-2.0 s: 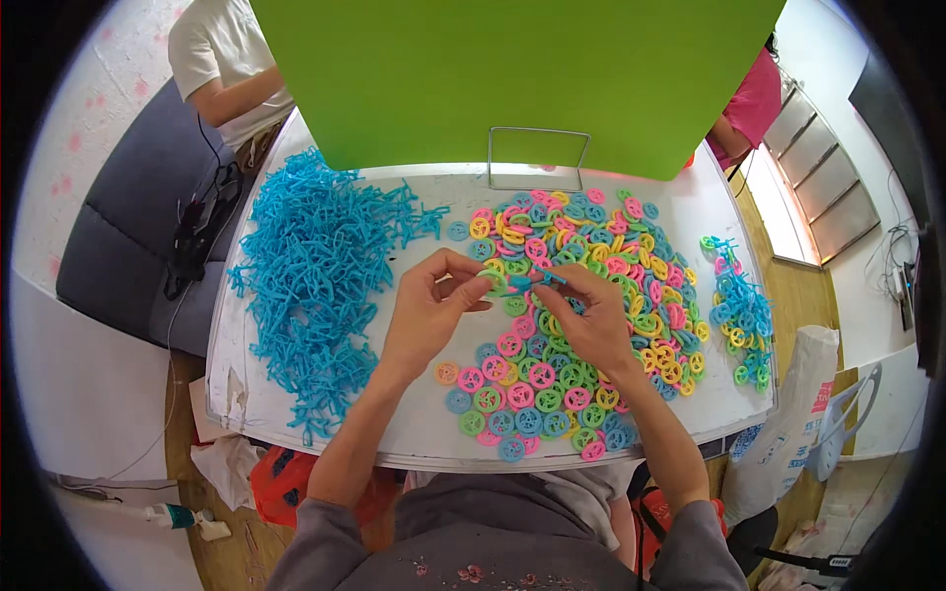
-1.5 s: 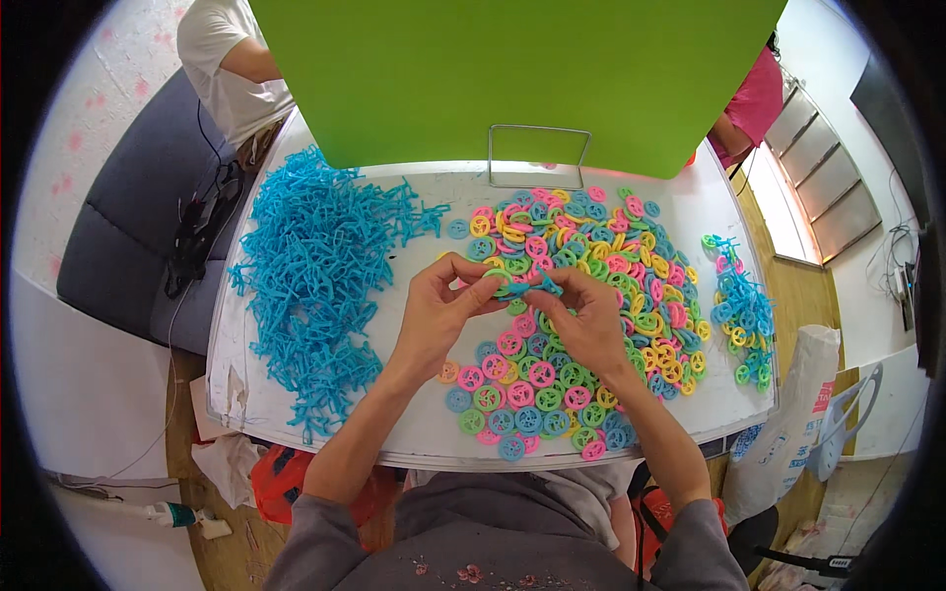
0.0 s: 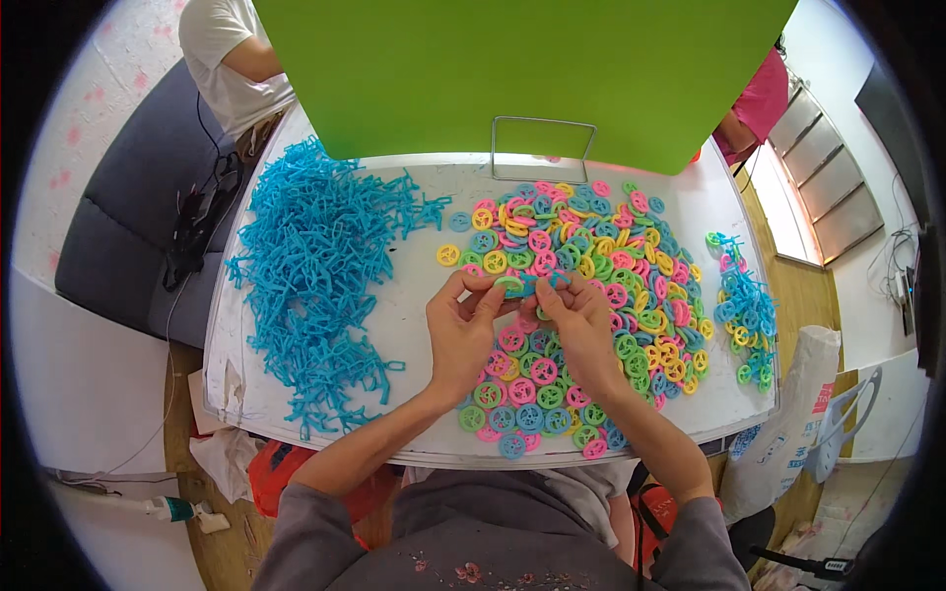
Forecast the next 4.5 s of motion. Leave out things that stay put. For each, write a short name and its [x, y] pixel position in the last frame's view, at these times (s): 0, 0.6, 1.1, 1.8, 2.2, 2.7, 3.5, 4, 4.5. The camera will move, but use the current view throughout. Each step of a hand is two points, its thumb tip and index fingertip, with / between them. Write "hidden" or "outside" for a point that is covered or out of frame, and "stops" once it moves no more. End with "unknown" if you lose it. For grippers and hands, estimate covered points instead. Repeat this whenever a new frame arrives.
left hand: [499, 287]/[499, 287] [499, 292]/[499, 289] [495, 279]/[497, 272] [497, 289]/[503, 287] [498, 290]/[505, 286] [490, 292]/[495, 286] [495, 286]/[510, 268] [503, 295]/[516, 277] [500, 291]/[501, 279]
right hand: [542, 283]/[532, 292] [540, 282]/[533, 293] [532, 292]/[546, 264] [533, 303]/[536, 291] [529, 306]/[530, 301] [525, 302]/[529, 296] [542, 290]/[544, 277] [549, 296]/[541, 280] [557, 296]/[548, 252]

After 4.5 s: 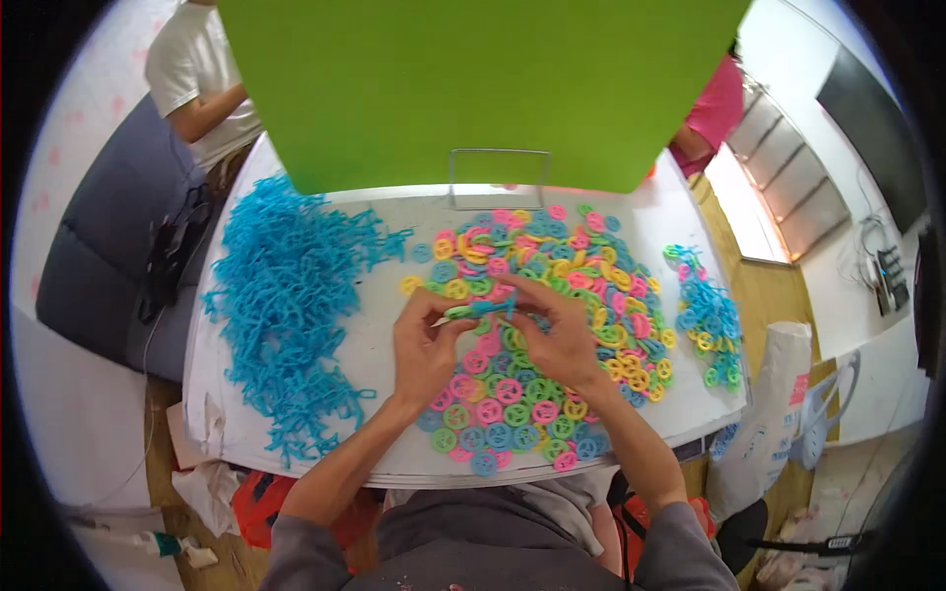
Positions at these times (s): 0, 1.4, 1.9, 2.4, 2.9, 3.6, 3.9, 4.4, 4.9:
blue toy bicycle frame: hidden hidden hidden hidden [449, 315] [497, 306] [501, 302] [504, 306] [491, 318]
pink plastic wheel: hidden [433, 317] [433, 317] [433, 317] [433, 317] [443, 325] [461, 302] [461, 308] [450, 316]
left hand: [458, 318]/[458, 307] [414, 309]/[416, 285] [356, 300]/[349, 276] [346, 272]/[346, 259] [430, 293]/[436, 288] [442, 320]/[431, 311] [459, 302]/[462, 291] [456, 303]/[464, 295] [448, 310]/[455, 308]
right hand: [513, 319]/[501, 279] [606, 241]/[601, 232] [504, 307]/[498, 301] [485, 338]/[477, 322] [482, 333]/[482, 282] [502, 312]/[503, 301] [505, 308]/[503, 297] [502, 312]/[499, 305] [497, 324]/[491, 311]

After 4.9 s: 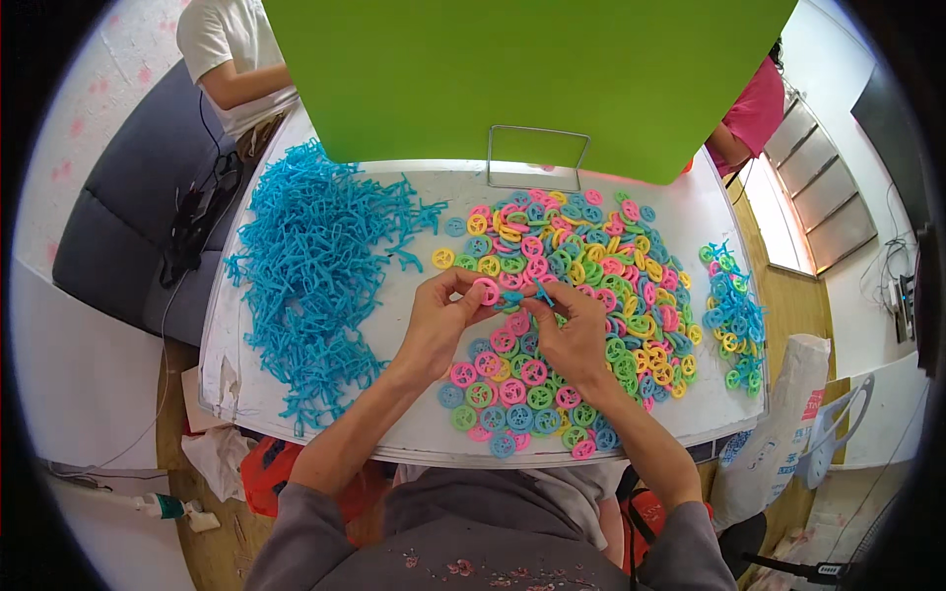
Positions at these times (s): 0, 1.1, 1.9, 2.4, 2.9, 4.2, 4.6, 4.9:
blue toy bicycle frame: [526, 297] [533, 287] [544, 278] [553, 295] [542, 286] [566, 274] [563, 272] [552, 277]
pink plastic wheel: [485, 291] [504, 290] [510, 283] [515, 298] [503, 302] hidden hidden hidden
left hand: [483, 285]/[491, 284] [501, 293]/[502, 293] [499, 285]/[511, 272] [509, 305]/[517, 286] [503, 306]/[505, 299] [501, 294]/[505, 273] [506, 277]/[512, 272] [513, 283]/[521, 264]
right hand: [532, 304]/[528, 290] [535, 288]/[527, 294] [544, 289]/[540, 283] [560, 297]/[550, 282] [556, 293]/[541, 281] [552, 276]/[555, 261] [556, 271]/[556, 265] [543, 278]/[539, 275]

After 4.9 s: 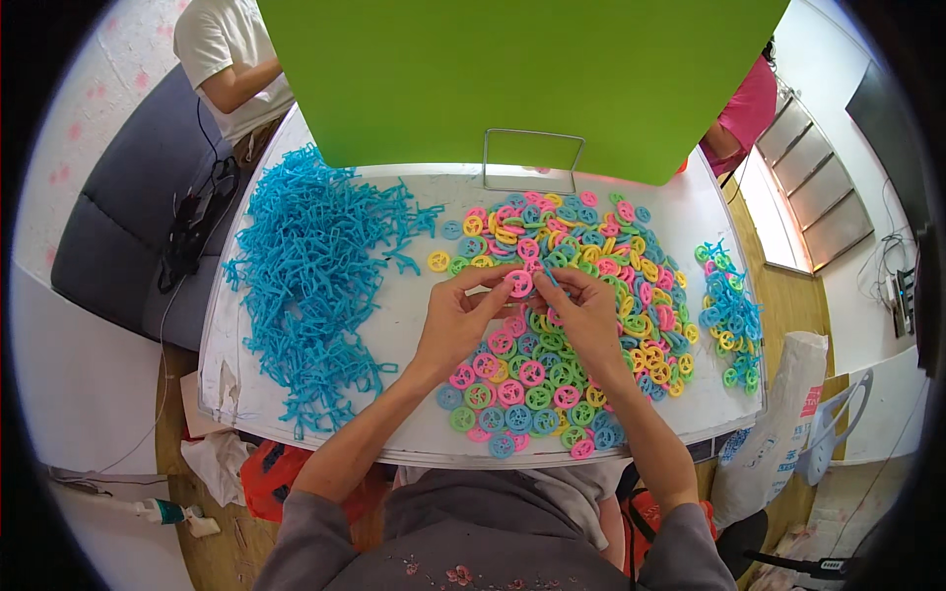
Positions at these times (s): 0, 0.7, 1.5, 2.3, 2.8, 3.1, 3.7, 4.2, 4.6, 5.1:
blue toy bicycle frame: [548, 278] [548, 274] [532, 282] [524, 306] [514, 309] [513, 311] [514, 304] [530, 290] [734, 283] hidden
pink plastic wheel: [519, 282] [515, 279] [512, 281] [514, 280] [505, 281] [503, 282] [503, 284] [502, 289] [720, 288] hidden
left hand: [510, 284]/[517, 266] [504, 279]/[513, 261] [504, 285]/[512, 265] [502, 286]/[511, 271] [495, 284]/[500, 266] [492, 283]/[501, 270] [495, 285]/[499, 271] [506, 294]/[504, 275] [466, 270]/[474, 255] [390, 267]/[385, 244]
right hand: [539, 279]/[535, 276] [541, 276]/[533, 273] [538, 284]/[537, 271] [529, 292]/[535, 284] [521, 292]/[521, 293] [520, 290]/[517, 294] [524, 293]/[525, 286] [540, 299]/[543, 267] [737, 296]/[740, 281] [752, 275]/[743, 252]

